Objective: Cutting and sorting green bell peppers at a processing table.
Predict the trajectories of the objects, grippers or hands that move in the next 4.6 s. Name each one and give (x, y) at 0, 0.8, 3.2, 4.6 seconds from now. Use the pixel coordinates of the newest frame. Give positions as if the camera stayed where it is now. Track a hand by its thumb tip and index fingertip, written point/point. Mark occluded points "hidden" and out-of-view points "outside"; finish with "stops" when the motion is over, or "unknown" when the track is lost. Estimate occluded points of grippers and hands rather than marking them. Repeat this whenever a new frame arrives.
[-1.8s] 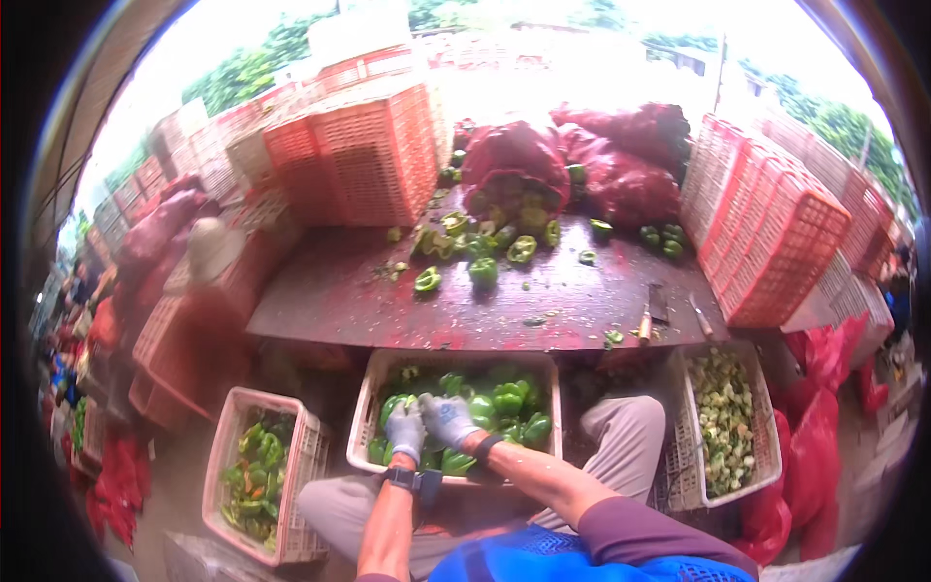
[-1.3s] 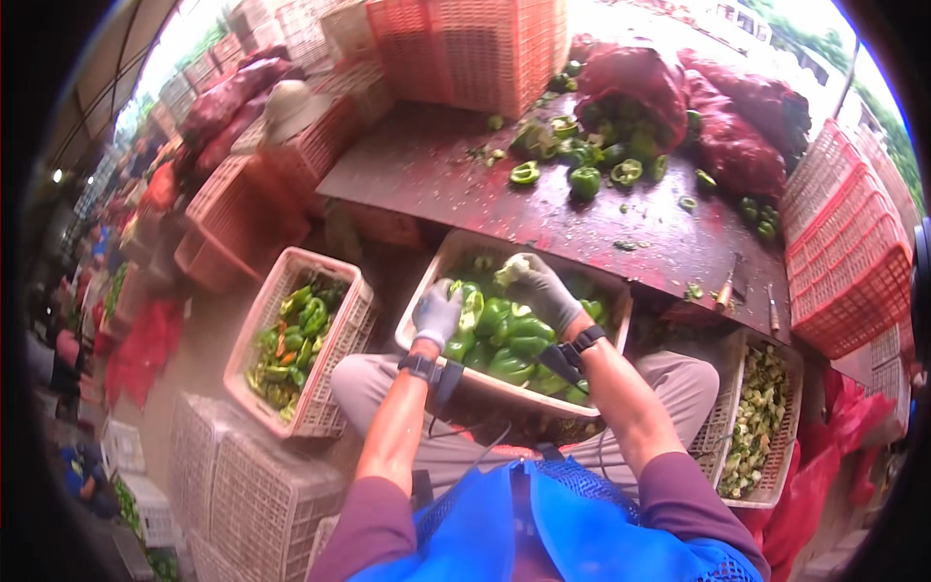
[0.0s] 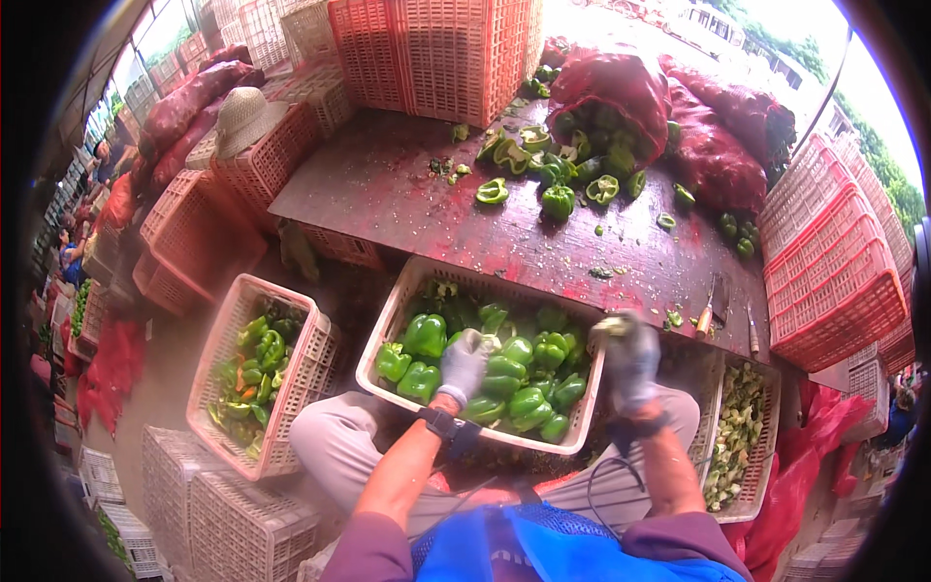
green pepper half: (492, 191) (498, 198) (385, 303) hidden
left hand: (491, 344)/(488, 349) (486, 222)/(487, 218) (393, 304)/(401, 275) (431, 320)/(440, 319)
right hand: (607, 341)/(618, 316) (625, 252)/(620, 232) (527, 313)/(516, 305) (511, 162)/(510, 151)

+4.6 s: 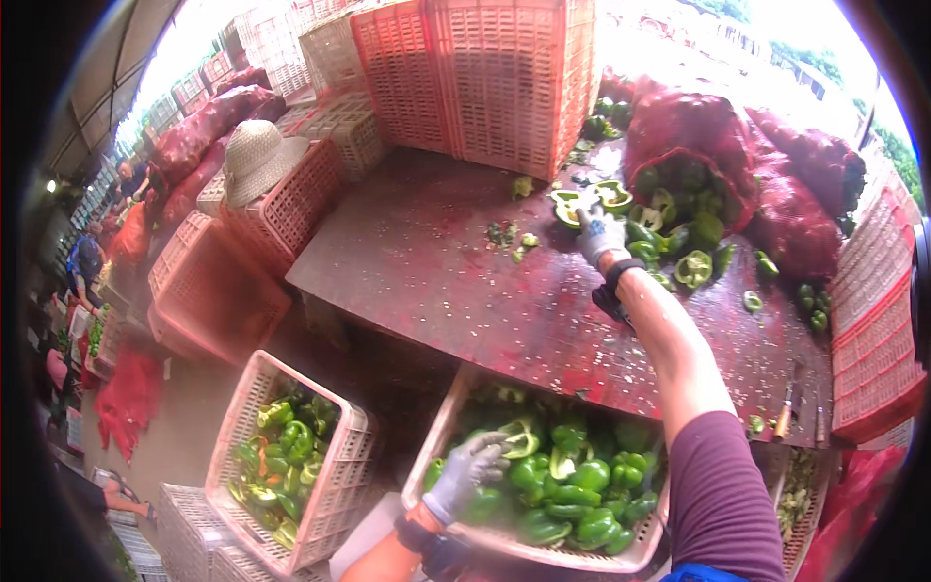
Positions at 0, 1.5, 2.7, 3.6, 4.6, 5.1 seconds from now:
green pepper half: (570, 208) (488, 403) (527, 441) (527, 441) hidden hidden
split green bell pepper: (648, 294) (648, 294) (648, 294) (648, 294) (515, 426) (515, 410)
green pepper half: hidden hidden hidden hidden (610, 383) (650, 378)
pale pepper core: hidden (495, 442) (760, 452) hidden hidden hidden
left hand: (494, 451)/(502, 442) (484, 431)/(486, 407) (482, 463)/(479, 424) (515, 439)/(521, 427) (494, 442)/(524, 408) (506, 421)/(512, 395)
right hand: (583, 233)/(582, 218) (492, 457)/(490, 426) (752, 456)/(773, 436) (666, 321)/(677, 276) (605, 379)/(614, 352) (531, 450)/(536, 423)

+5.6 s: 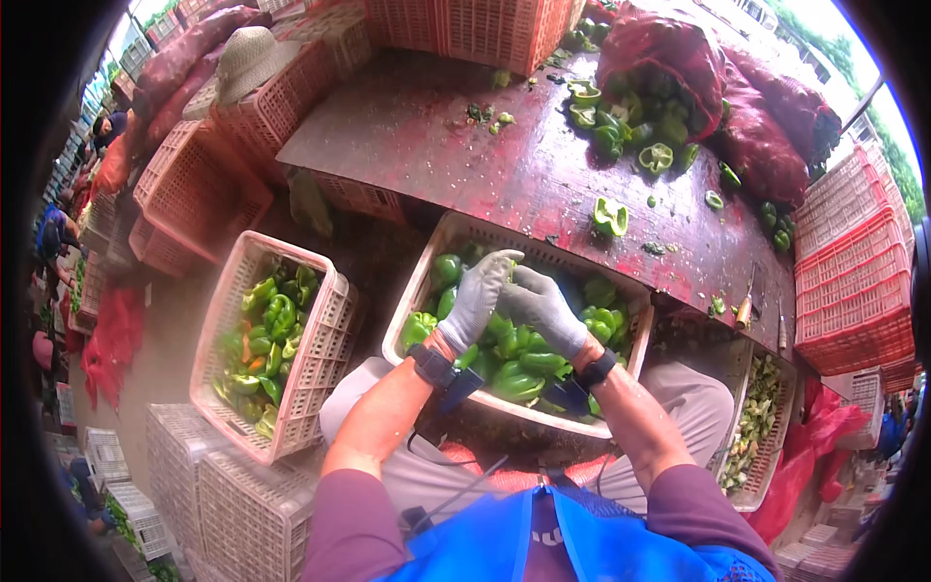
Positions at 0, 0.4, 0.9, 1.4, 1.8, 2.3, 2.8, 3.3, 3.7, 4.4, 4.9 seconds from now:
green pepper half: (610, 218) (610, 218) (604, 217) (519, 282) (516, 289) (568, 327) hidden hidden hidden hidden hidden
green pepper half: (656, 159) (656, 159) (656, 159) (656, 159) (656, 159) (656, 159) (656, 159) (656, 159) (633, 173) (524, 251) (520, 265)
left hand: (503, 262)/(517, 261) (492, 286)/(485, 268) (491, 320)/(492, 291) (526, 296)/(522, 270) (513, 301)/(519, 283) (556, 341)/(579, 319) (496, 309)/(497, 268) (492, 318)/(492, 281) (499, 318)/(495, 279) (523, 257)/(523, 249) (512, 261)/(516, 257)
right hand: (500, 286)/(498, 292) (573, 273)/(567, 276) (607, 216)/(604, 204) (519, 297)/(527, 287) (523, 304)/(533, 299) (583, 329)/(577, 335) (765, 389)/(782, 366) (663, 164)/(658, 141) (640, 169)/(641, 157) (530, 277)/(538, 253) (516, 282)/(528, 269)

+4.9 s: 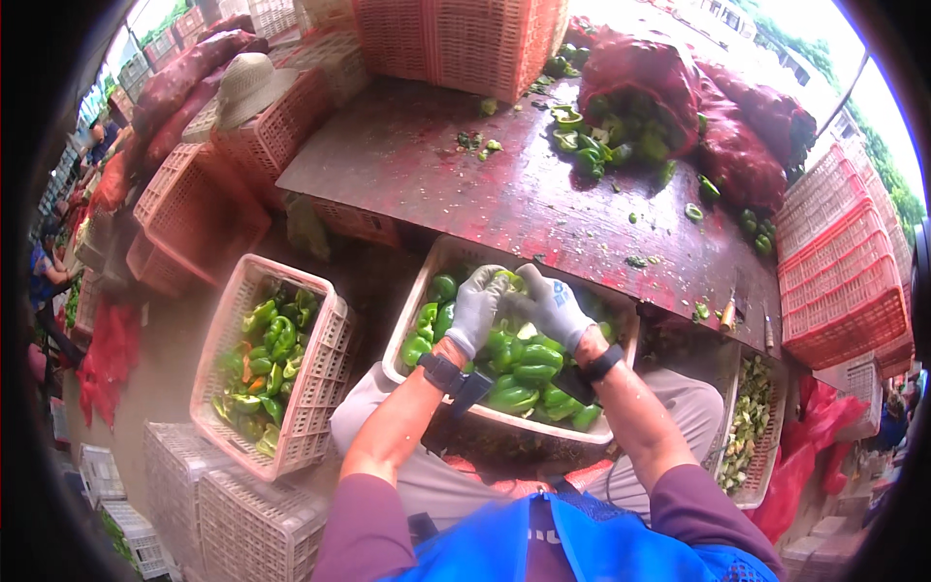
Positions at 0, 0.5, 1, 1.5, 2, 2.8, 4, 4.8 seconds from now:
green pepper half: hidden hidden hidden hidden hidden (615, 198) hidden (651, 224)
green pepper half: hidden hidden hidden hidden hidden (614, 115) (614, 115) (622, 174)
left hand: (501, 280)/(504, 276) (498, 286)/(504, 285) (490, 278)/(490, 275) (493, 285)/(489, 279) (494, 315)/(482, 279) (491, 330)/(476, 293) (488, 329)/(475, 290) (479, 342)/(459, 306)
right hand: (504, 299)/(516, 286) (507, 310)/(517, 289) (498, 291)/(503, 281) (603, 271)/(603, 255) (748, 360)/(757, 339) (620, 200)/(620, 193) (599, 173)/(597, 170) (628, 192)/(631, 194)

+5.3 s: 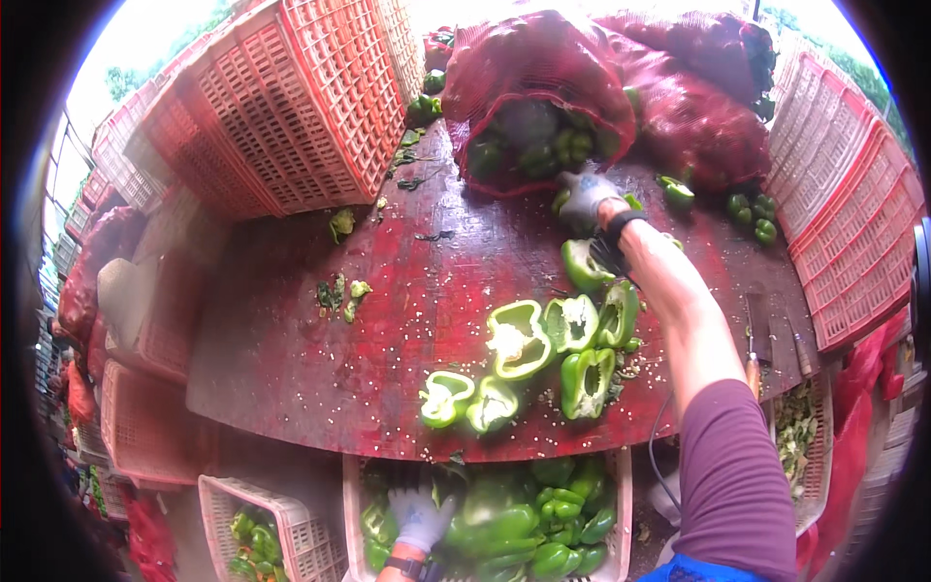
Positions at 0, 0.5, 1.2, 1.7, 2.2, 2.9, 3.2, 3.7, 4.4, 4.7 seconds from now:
split green bell pepper: (572, 207) (557, 295) (507, 577) (546, 545) (550, 579) (550, 579) (571, 530) outside outside outside
green pepper half: hidden hidden (453, 561) (465, 575) (489, 571) (556, 575) (589, 574) stops
left hand: (452, 508)/(418, 473) (450, 483)/(403, 453) outside/(449, 558) outside/(453, 578) outside/(468, 569) (554, 581)/(532, 550) (545, 532)/(581, 493) (506, 567)/(533, 518) (551, 579)/(534, 550) outside/(552, 556)
right hand: (564, 213)/(560, 182) (575, 268)/(552, 232) (530, 532)/(490, 531) (521, 544)/(537, 512) outside (684, 539)/(682, 517) (791, 475)/(804, 441) outside/(595, 567) outside outside/(552, 578)

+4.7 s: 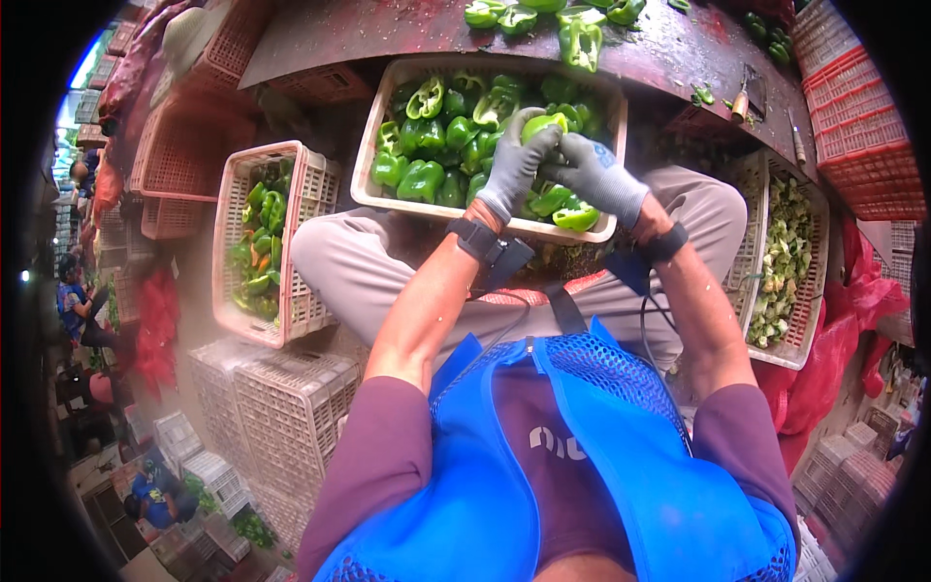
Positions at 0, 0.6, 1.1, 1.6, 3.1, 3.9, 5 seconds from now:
long green pepper half: (580, 44) (580, 44) (581, 44) (532, 90) (521, 66) (554, 131) hidden
left hand: (558, 130)/(547, 116) (506, 147)/(489, 109) (505, 143)/(494, 107) (545, 89)/(534, 76) (530, 80)/(508, 69) (540, 122)/(553, 120) (574, 178)/(581, 145)
right hand: (540, 173)/(543, 156) (770, 174)/(783, 161) (573, 78)/(579, 68) (544, 139)/(546, 134) (550, 103)/(543, 85) (568, 143)/(569, 133) (678, 120)/(667, 107)

